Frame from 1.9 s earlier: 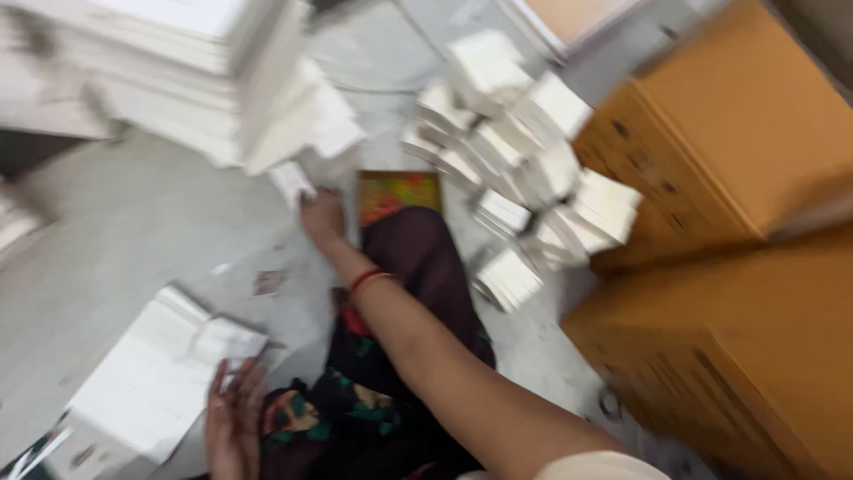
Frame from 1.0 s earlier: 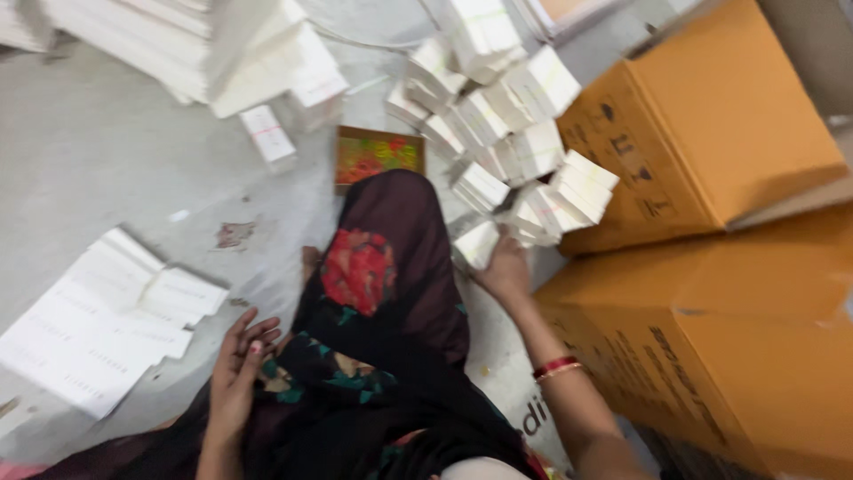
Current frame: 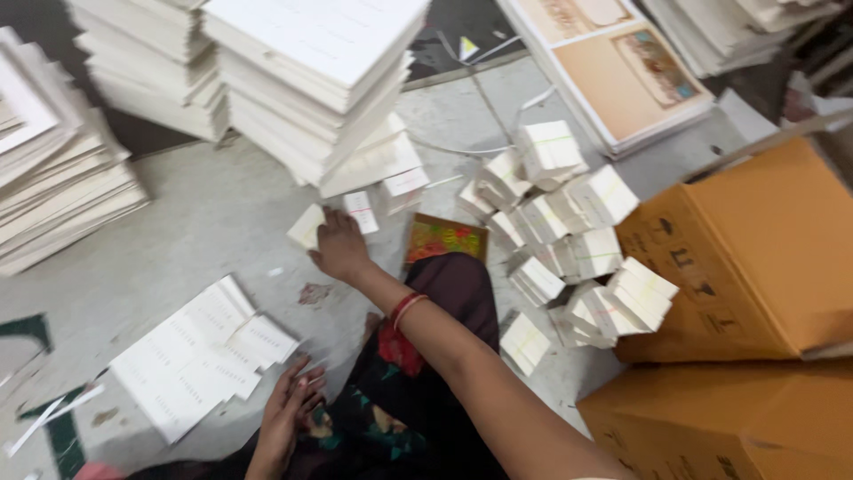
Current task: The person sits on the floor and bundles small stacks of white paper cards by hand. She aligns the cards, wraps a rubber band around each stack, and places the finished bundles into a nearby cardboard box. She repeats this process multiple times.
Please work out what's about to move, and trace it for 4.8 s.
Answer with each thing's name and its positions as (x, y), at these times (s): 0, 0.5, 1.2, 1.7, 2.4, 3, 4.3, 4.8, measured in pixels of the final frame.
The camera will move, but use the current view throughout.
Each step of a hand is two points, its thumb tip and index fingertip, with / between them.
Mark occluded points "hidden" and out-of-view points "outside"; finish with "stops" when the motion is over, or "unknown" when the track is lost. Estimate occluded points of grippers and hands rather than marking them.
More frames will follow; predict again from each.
white card bundle with yellow band: (604, 196) (604, 196) (597, 185) (322, 267) (358, 253) (358, 253) (361, 248) (323, 257)
left hand: (300, 382)/(306, 362) (290, 386)/(294, 366) (293, 386)/(296, 364) (302, 396)/(298, 368) (338, 383)/(345, 378) (349, 365)/(351, 353) (325, 388)/(326, 371) (314, 401)/(316, 380)
right hand: (313, 251)/(323, 226) (569, 223)/(588, 207) (582, 213)/(622, 180) (325, 302)/(325, 240) (438, 213)/(437, 211) (461, 218)/(454, 211) (331, 272)/(326, 248) (312, 291)/(324, 236)

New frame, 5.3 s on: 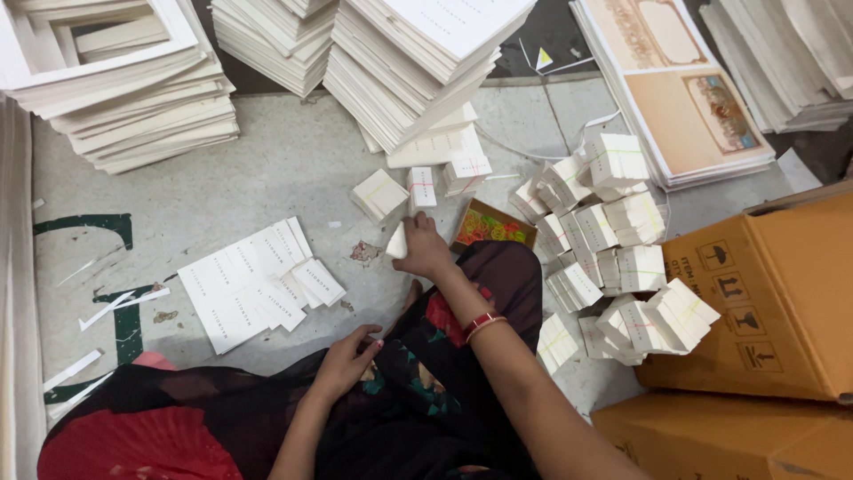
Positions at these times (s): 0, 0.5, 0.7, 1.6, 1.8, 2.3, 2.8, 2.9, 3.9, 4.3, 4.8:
white card bundle with yellow band: (399, 241) (403, 241) (398, 238) (413, 228) stops
left hand: (379, 344)/(379, 329) (375, 347)/(375, 329) (374, 344)/(375, 329) (387, 327)/(388, 314) (388, 327)/(389, 314) (395, 326)/(394, 314) (395, 322)/(394, 311) (396, 322)/(395, 309) (398, 270)/(397, 267) (388, 282)/(383, 278) (362, 295)/(358, 286)
right hand: (399, 263)/(408, 222) (412, 267)/(431, 234) (408, 260)/(423, 231) (536, 204)/(537, 194) (535, 208)/(537, 202) (531, 215)/(537, 204) (528, 212)/(538, 205) (530, 212)/(538, 207) (404, 267)/(403, 266) (412, 270)/(414, 280) (388, 274)/(389, 273)

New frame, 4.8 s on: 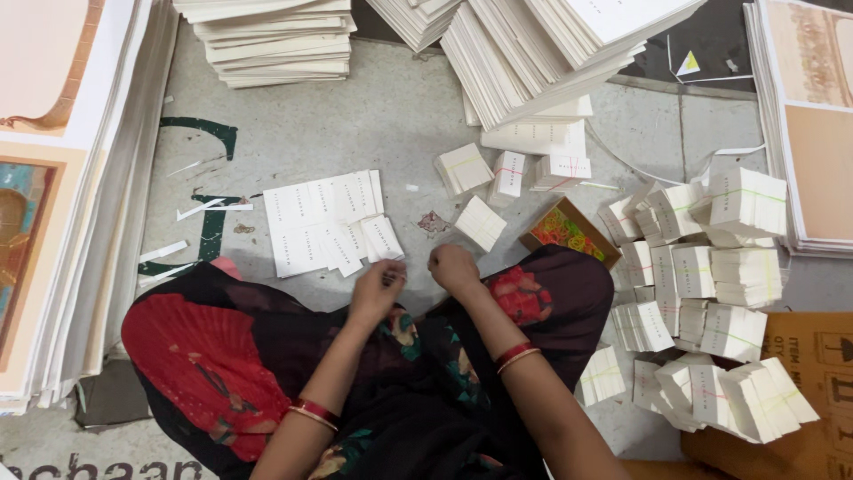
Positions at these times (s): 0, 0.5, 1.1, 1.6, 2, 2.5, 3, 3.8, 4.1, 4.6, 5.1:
stack of loose white cards: (381, 239) (381, 239) (360, 237) (366, 240) (368, 238) (367, 239) (372, 243) (359, 206) (363, 203) stops
pile of white die-cut card sheets: (317, 223) (317, 223) (317, 223) (317, 223) (317, 223) (317, 223) (317, 223) (312, 233) (315, 232) (313, 236) (301, 239)
left hand: (401, 278)/(399, 268) (350, 252)/(343, 241) (345, 245)/(335, 230) (349, 248)/(351, 238) (347, 247)/(338, 231) (327, 231)/(349, 198) (326, 243)/(352, 211) (346, 215)/(317, 199) (352, 202)/(326, 197) (339, 199)/(316, 193) (368, 194)/(352, 192)
right hand: (432, 264)/(434, 264) (431, 273)/(427, 270) (332, 231)/(352, 226) (340, 239)/(352, 233) (343, 234)/(348, 235) (337, 227)/(340, 229) (350, 239)/(356, 242) (344, 200)/(370, 194) (347, 199)/(367, 190) (351, 199)/(373, 185) (371, 195)/(372, 188)

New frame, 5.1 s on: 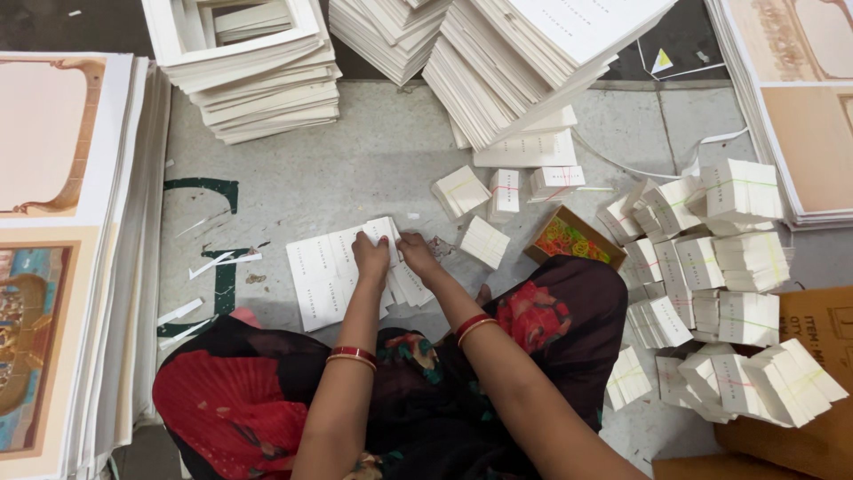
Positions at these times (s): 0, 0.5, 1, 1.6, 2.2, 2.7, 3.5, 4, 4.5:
stack of loose white cards: (381, 236) (391, 238) (378, 252) (371, 260) (348, 267) (333, 278) (330, 283) (330, 278) (351, 282)
left hand: (387, 234)/(371, 233) (406, 229)/(394, 218) (386, 247)/(377, 230) (366, 259)/(366, 241) (341, 255)/(338, 242) (319, 263)/(313, 251) (318, 267)/(308, 256) (315, 269)/(309, 254) (323, 271)/(347, 261)
right hand: (392, 235)/(390, 228) (400, 247)/(396, 229) (399, 270)/(408, 252) (392, 293)/(400, 272) (383, 302)/(404, 279) (378, 330)/(402, 291) (413, 300)/(409, 285) (396, 302)/(401, 269) (393, 289)/(396, 262)

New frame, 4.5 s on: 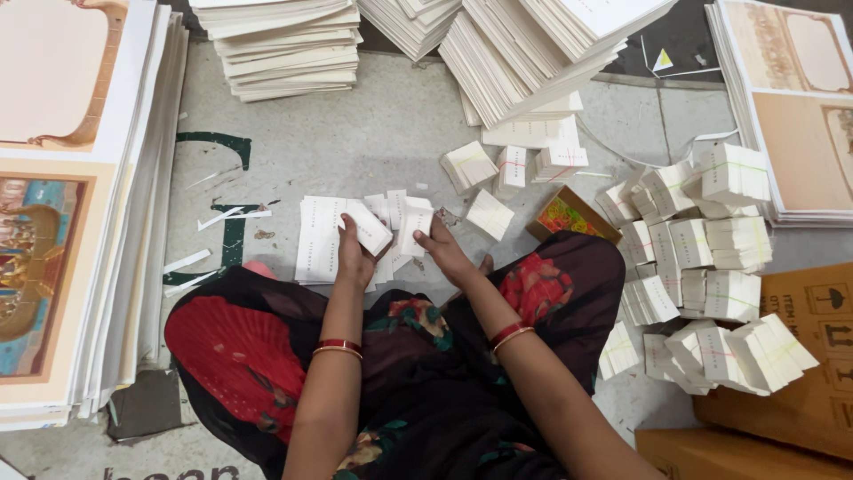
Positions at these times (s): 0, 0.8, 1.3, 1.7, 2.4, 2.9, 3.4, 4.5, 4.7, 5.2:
stack of loose white cards: (367, 227) (412, 230) (421, 237) (425, 241) (420, 237) (423, 236) (425, 244) (272, 206) (259, 208) (249, 204)
pile of white die-cut card sheets: (325, 241) (325, 241) (325, 241) (325, 241) (325, 241) (325, 241) (325, 241) (353, 232) (343, 229) (348, 239)
left hand: (341, 212)/(363, 208) (431, 252)/(407, 213) (437, 255)/(423, 211) (441, 271)/(417, 212) (431, 259)/(421, 213) (436, 263)/(419, 221) (434, 269)/(424, 222) (255, 200)/(272, 196) (242, 196)/(261, 193) (227, 197)/(249, 188)
right hand: (410, 229)/(412, 207) (423, 255)/(428, 226) (408, 266)/(421, 218) (444, 216)/(435, 212) (405, 256)/(422, 214) (429, 249)/(454, 202) (431, 266)/(431, 221) (368, 196)/(381, 163) (332, 192)/(340, 153) (306, 205)/(269, 180)

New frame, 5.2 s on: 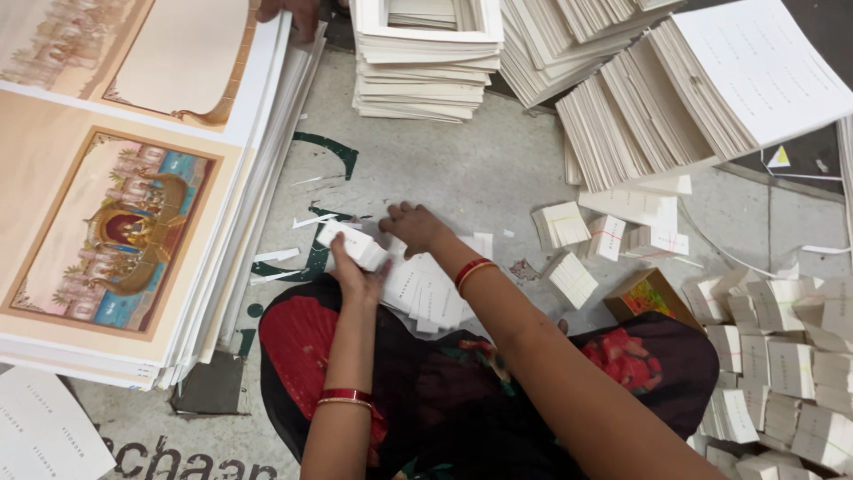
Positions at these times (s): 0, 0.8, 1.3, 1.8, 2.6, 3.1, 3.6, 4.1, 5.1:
stack of loose white cards: (353, 245) (385, 271) (400, 279) (439, 274) (399, 277) (402, 284) (414, 289) (425, 295) (430, 298)
pile of white die-cut card sheets: (424, 287) (446, 301) (455, 304) (455, 304) (455, 304) (455, 304) (463, 313) hidden hidden
left hand: (338, 237)/(356, 228) (376, 265)/(390, 258) (392, 271)/(397, 271) (426, 274)/(431, 260) (390, 264)/(395, 265) (396, 269)/(397, 269) (408, 276)/(415, 278) (415, 284)/(417, 286) (418, 286)/(418, 292)
right hand: (408, 260)/(379, 227) (404, 242)/(402, 234) (460, 232)/(453, 225) (448, 276)/(449, 258) (454, 274)/(442, 225) (462, 258)/(464, 230) (486, 318)/(458, 274) (486, 324)/(475, 286) (513, 297)/(513, 288)

